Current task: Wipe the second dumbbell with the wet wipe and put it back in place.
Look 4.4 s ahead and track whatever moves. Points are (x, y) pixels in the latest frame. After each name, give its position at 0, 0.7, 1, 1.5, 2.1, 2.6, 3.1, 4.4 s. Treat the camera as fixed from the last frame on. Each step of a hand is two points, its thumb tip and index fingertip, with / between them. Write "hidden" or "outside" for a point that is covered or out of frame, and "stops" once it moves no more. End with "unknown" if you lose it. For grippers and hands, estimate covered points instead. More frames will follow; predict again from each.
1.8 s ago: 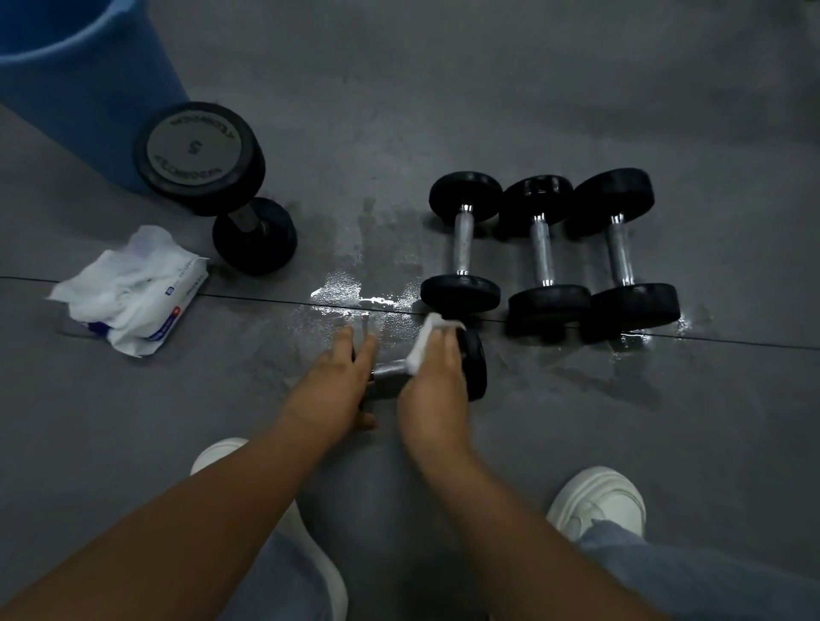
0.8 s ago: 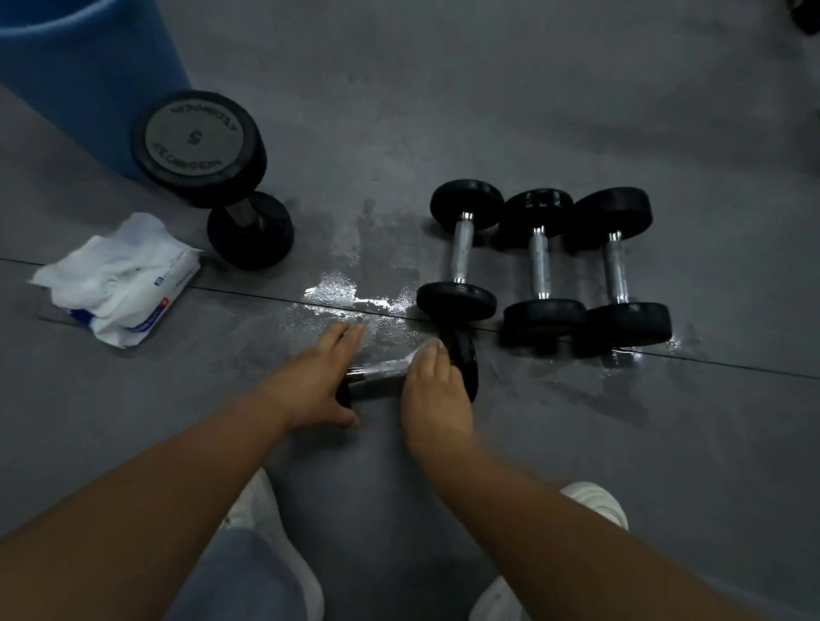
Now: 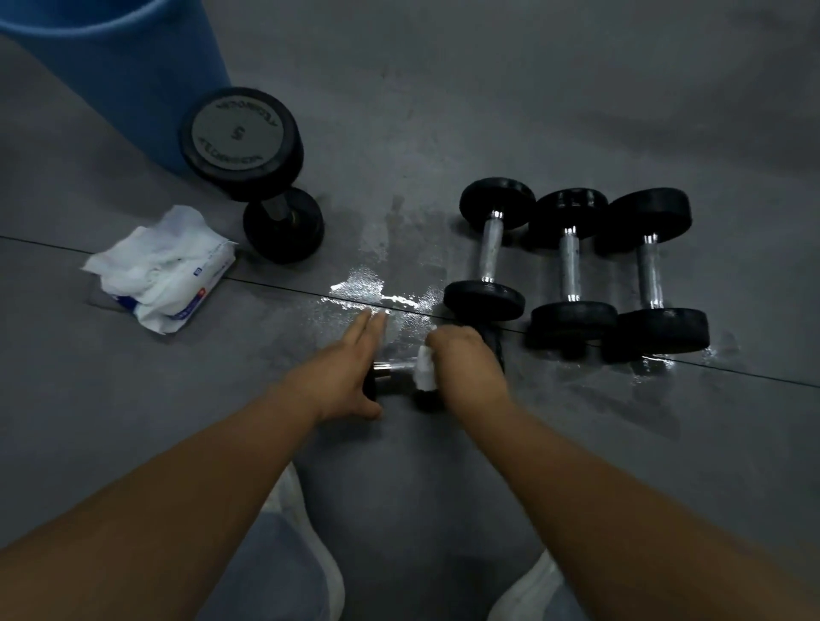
white wet wipe: (424, 369) (381, 362) (382, 353) (421, 358) (432, 357) (440, 355) hidden (406, 397)
right hand: (436, 360)/(435, 359) (384, 396)/(387, 391) (379, 389)/(377, 377) (423, 364)/(422, 358) (436, 401)/(432, 401) (427, 381)/(438, 352) (440, 333)/(444, 326) (414, 398)/(396, 392)

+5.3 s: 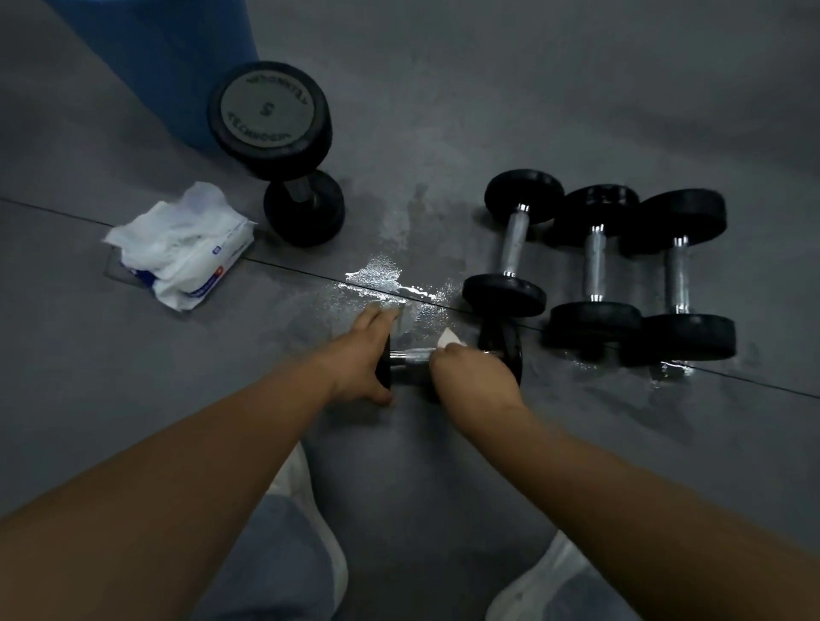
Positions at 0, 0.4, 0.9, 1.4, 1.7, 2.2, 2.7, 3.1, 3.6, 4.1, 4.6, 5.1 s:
small black dumbbell with chrome handle: (446, 357) (446, 357) (447, 356) (444, 356) (445, 355) (445, 355) (444, 355) (445, 355) (443, 345) (445, 383) (425, 415) (435, 375)
white wet wipe: (448, 339) (461, 351) (477, 365) (492, 380) (468, 356) (426, 316) (403, 340) (404, 351) (410, 393) (415, 399) (410, 376) (405, 375)
left hand: (390, 404)/(393, 303) (391, 401)/(393, 303) (392, 399)/(393, 303) (393, 401)/(393, 303) (393, 400)/(393, 303) (391, 396)/(393, 301) (389, 398)/(394, 304) (389, 399)/(395, 304) (396, 375)/(388, 300) (401, 387)/(391, 328) (385, 399)/(390, 335) (392, 362)/(381, 304)
right hand: (454, 372)/(441, 357) (448, 341)/(443, 339) (468, 339)/(466, 327) (452, 383)/(450, 386) (459, 373)/(462, 366) (432, 358)/(415, 343) (412, 351)/(405, 346) (411, 341)/(408, 340) (419, 402)/(413, 400) (416, 402)/(413, 398) (427, 385)/(411, 374) (402, 397)/(398, 385)

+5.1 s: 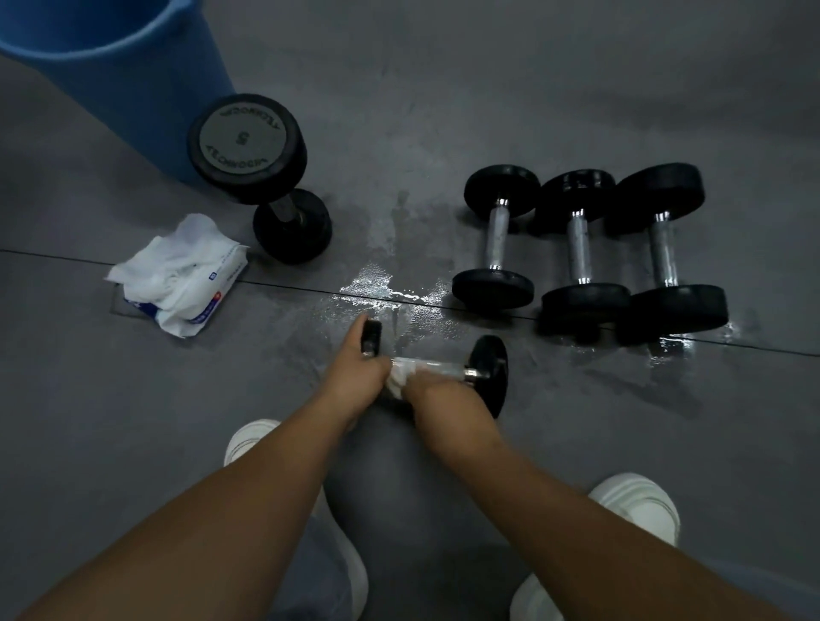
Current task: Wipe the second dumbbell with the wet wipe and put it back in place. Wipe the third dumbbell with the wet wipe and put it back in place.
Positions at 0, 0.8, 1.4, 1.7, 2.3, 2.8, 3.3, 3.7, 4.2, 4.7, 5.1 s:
small black dumbbell with chrome handle: (430, 371) (424, 372) (424, 375) (426, 378) (427, 377) (385, 298) (377, 199) (379, 207) stops
small black dumbbell with chrome handle: (497, 237) (497, 237) (497, 237) (497, 237) (497, 237) (497, 237) (497, 237) (497, 237) (501, 239) (458, 307) (429, 375)
white wet wipe: (402, 375) (394, 358) (388, 345) (382, 360) (397, 366) (459, 238) (472, 131) (492, 159) (538, 197) (495, 273) (432, 348)
left hand: (388, 364)/(373, 309) (385, 364)/(359, 311) (379, 350)/(375, 317) (372, 331)/(373, 321) (383, 395)/(369, 330) (373, 269)/(419, 198) (388, 201)/(412, 121) (456, 232)/(438, 148) (510, 304)/(507, 253) (419, 346)/(418, 352) (363, 377)/(395, 368)
right hand: (401, 396)/(397, 386) (442, 370)/(443, 363) (400, 388)/(393, 370) (389, 405)/(383, 393) (406, 378)/(405, 366) (472, 244)/(461, 240) (489, 183)/(462, 142) (503, 206)/(482, 160) (550, 236)/(531, 194) (506, 305)/(487, 273) (437, 380)/(427, 350)

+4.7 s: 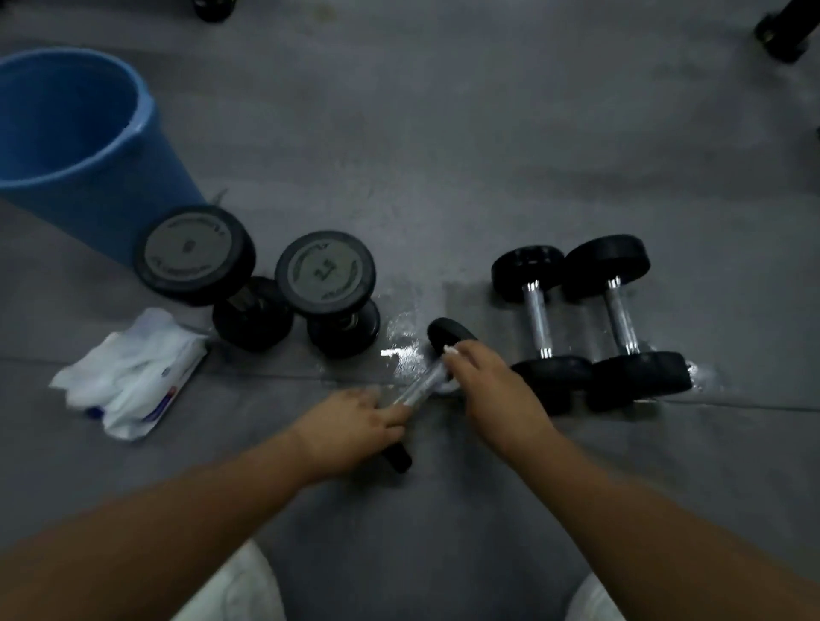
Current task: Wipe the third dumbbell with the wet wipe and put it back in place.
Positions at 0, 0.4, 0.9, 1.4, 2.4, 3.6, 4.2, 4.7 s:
small black dumbbell with chrome handle: (418, 391) (389, 469) (394, 482) (396, 465) (435, 453) (437, 446) stops
white wet wipe: (450, 356) (391, 439) (358, 464) (383, 442) (396, 421) (395, 447) (400, 439) (397, 424)
left hand: (377, 438)/(378, 443) (318, 477)/(353, 464) (336, 535)/(336, 460) (350, 493)/(347, 452) (388, 456)/(383, 410) stops
right hand: (463, 389)/(442, 356) (396, 475)/(387, 441) (377, 485)/(357, 448) (375, 473)/(360, 464) (398, 447)/(385, 447) (399, 454)/(402, 442) (401, 452)/(402, 447) (395, 439)/(393, 432)

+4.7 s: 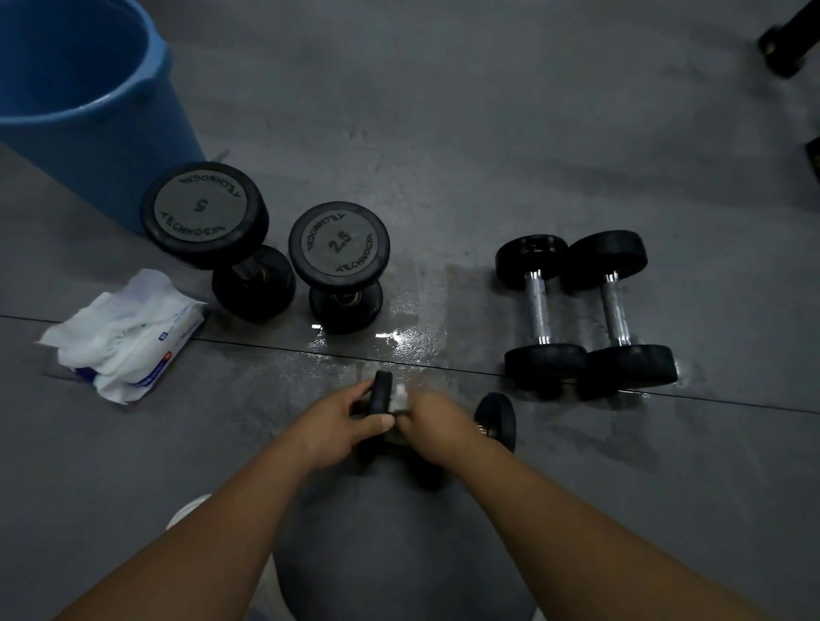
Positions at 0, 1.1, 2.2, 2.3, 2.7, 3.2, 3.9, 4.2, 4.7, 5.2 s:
small black dumbbell with chrome handle: (437, 417) (436, 422) (438, 426) (437, 425) (438, 425) (437, 423) (439, 429) (439, 427) (439, 458) (440, 415)
white wet wipe: (400, 401) (412, 415) (407, 419) (410, 420) (440, 414) (475, 407) (420, 420) (423, 419) (419, 416) (410, 405)
left hand: (391, 427)/(392, 385) (395, 413)/(386, 376) (397, 414)/(379, 371) (395, 410)/(377, 367) (394, 415)/(378, 370) (394, 414)/(378, 369) (399, 425)/(382, 375) (400, 431)/(371, 371) (392, 510)/(376, 398) (406, 421)/(379, 369)
right hand: (398, 415)/(395, 409) (411, 427)/(408, 419) (406, 429)/(406, 432) (416, 427)/(414, 422) (446, 420)/(439, 407) (458, 435)/(451, 417) (421, 418)/(414, 385) (429, 415)/(418, 400) (424, 421)/(412, 400) (416, 409)/(404, 394)

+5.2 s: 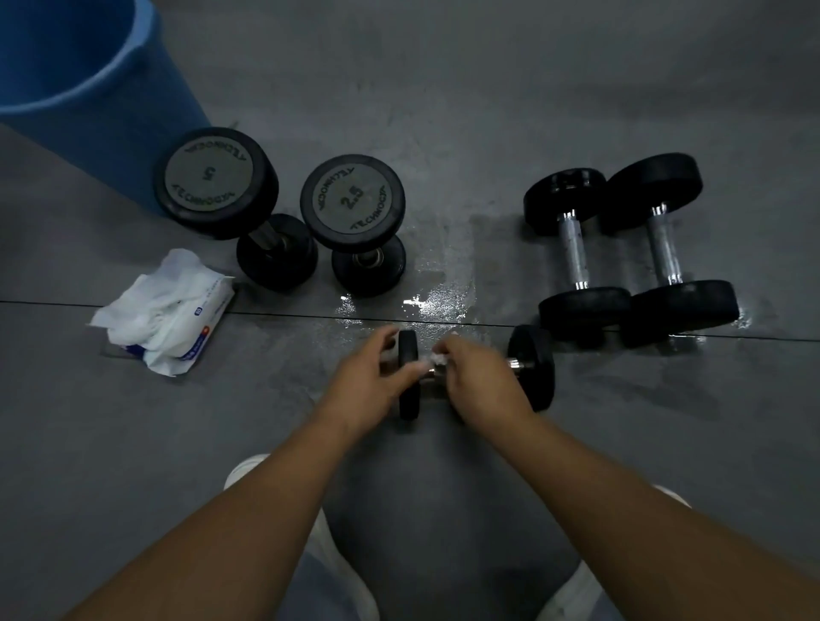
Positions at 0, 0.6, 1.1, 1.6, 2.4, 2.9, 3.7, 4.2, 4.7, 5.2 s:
small black dumbbell with chrome handle: (470, 369) (469, 357) stops
white wet wipe: (439, 361) (437, 353) (423, 356) (465, 353) (453, 373) (447, 382) (467, 348) (456, 345) (444, 341) (454, 331)
left hand: (435, 377)/(405, 327) (412, 407)/(404, 312) (415, 409)/(406, 311) (414, 409)/(405, 311) (411, 400)/(402, 308) (415, 406)/(404, 309) (417, 416)/(407, 320) (418, 413)/(408, 319) stops
right hand: (445, 365)/(433, 351) (436, 336)/(431, 324) (426, 362)/(421, 336) (470, 366)/(463, 354) (459, 358)/(442, 368) (447, 386)/(440, 364) (482, 382)/(481, 350) (492, 365)/(498, 352) (457, 359)/(441, 344) (473, 350)/(455, 332)

